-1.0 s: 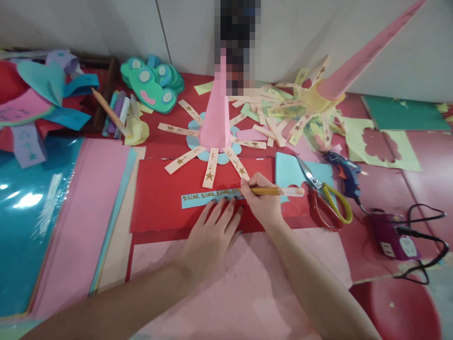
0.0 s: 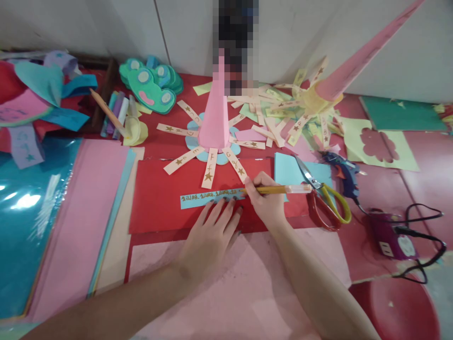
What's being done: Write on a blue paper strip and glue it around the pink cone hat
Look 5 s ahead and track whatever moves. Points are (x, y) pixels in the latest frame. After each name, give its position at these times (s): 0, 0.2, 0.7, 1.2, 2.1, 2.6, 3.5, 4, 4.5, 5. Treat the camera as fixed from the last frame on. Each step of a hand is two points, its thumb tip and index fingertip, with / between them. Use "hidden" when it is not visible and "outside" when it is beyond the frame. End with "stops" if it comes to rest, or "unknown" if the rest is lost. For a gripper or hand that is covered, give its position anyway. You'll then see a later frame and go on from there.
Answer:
gold glitter pen: (279, 190) (277, 190) (276, 190) (277, 190) (279, 190) (281, 189) (290, 187) (288, 191) (270, 199) (280, 185)
blue paper strip with writing: (212, 197) (212, 197) (212, 197) (212, 197) (212, 197) (212, 197) (215, 197) (217, 197) (217, 197) (242, 187)
right hand: (247, 179)/(257, 193) (245, 179)/(255, 194) (246, 181)/(256, 194) (247, 179)/(257, 193) (249, 179)/(260, 193) (249, 180)/(261, 194) (273, 166)/(266, 165) (264, 173)/(263, 168) (246, 189)/(247, 179) (268, 181)/(266, 167)

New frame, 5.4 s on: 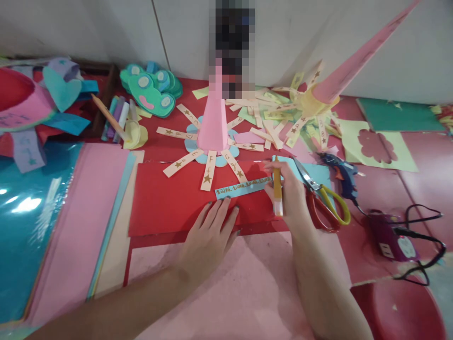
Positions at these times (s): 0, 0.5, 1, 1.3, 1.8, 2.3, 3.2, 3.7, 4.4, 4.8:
gold glitter pen: (277, 187) (290, 192) (267, 194) (259, 194) (260, 198) (250, 195) (251, 195) (257, 191) (257, 192) (261, 192)
left hand: (234, 228)/(236, 208) (234, 228)/(235, 207) (234, 227)/(231, 213) (232, 226)/(230, 217) (232, 226)/(230, 218) (231, 225)/(230, 218) (228, 224)/(229, 218) (229, 224)/(230, 216) stops
right hand: (269, 184)/(264, 170) (273, 170)/(272, 162) (233, 182)/(232, 188) (228, 184)/(235, 192) (222, 189)/(233, 199) (221, 188)/(235, 199) (225, 188)/(239, 200) (227, 185)/(240, 199) (228, 185)/(242, 198) (231, 183)/(244, 198)

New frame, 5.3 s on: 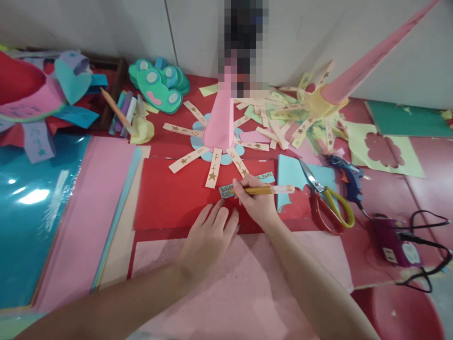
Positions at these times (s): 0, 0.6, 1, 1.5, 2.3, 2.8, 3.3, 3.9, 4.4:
gold glitter pen: (263, 190) (265, 189) (265, 191) (270, 189) (268, 189) (267, 189) (329, 182) (292, 184) (291, 185)
right hand: (235, 182)/(246, 197) (236, 182)/(246, 197) (237, 181)/(248, 196) (240, 179)/(249, 194) (241, 179)/(251, 194) (241, 182)/(251, 196) (298, 159)/(296, 173) (282, 164)/(282, 170) (278, 164)/(279, 172)

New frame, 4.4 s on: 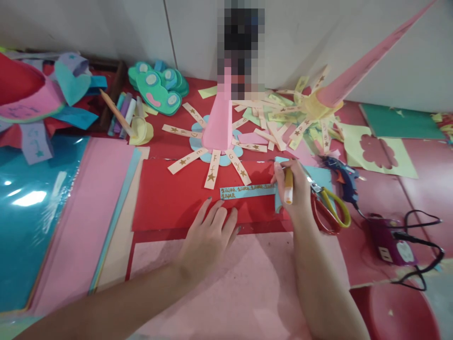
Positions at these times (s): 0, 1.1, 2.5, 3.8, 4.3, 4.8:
gold glitter pen: (289, 185) (268, 193) (277, 187) (272, 193) stops
right hand: (276, 165)/(277, 173) (251, 195)/(256, 191) (243, 179)/(249, 191) (241, 185)/(253, 197) (244, 184)/(255, 196) (246, 184)/(256, 196)

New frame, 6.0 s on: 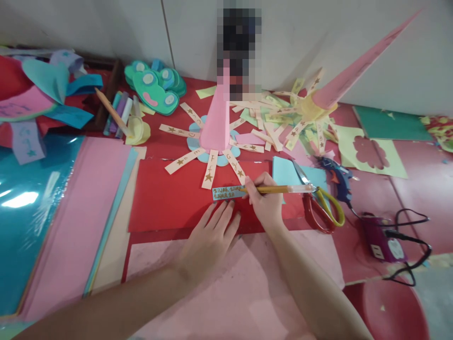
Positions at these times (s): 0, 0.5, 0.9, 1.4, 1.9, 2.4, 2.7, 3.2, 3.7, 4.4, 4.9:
gold glitter pen: (278, 190) (275, 193) (270, 193) (271, 193) (272, 194) (275, 192) (274, 192) (274, 192) (277, 191) (297, 184) (289, 188)
right hand: (247, 177)/(256, 192) (244, 179)/(254, 194) (242, 181)/(251, 195) (243, 183)/(252, 196) (244, 182)/(254, 196) (247, 181)/(257, 194) (247, 181)/(256, 195) (248, 183)/(259, 195) (249, 181)/(258, 195) (286, 161)/(281, 164) (274, 166)/(273, 178)

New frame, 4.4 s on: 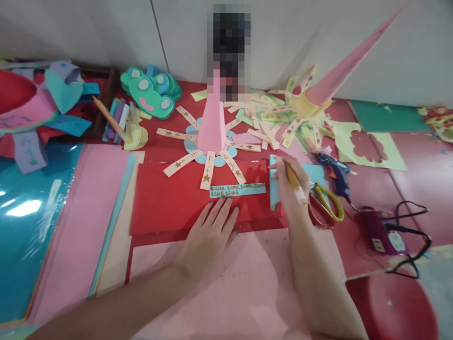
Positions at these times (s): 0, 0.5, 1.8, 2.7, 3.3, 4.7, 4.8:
gold glitter pen: (294, 180) (286, 185) (263, 198) (269, 195) (254, 201) (257, 193) (256, 192)
blue paper strip with writing: (238, 190) (240, 192) (239, 191) (239, 189) (226, 193) stops
right hand: (281, 159)/(277, 162) (270, 164)/(270, 176) (250, 196)/(249, 191) (256, 188)/(259, 188) (243, 190)/(244, 197) (258, 192)/(254, 188) (258, 192)/(255, 188)

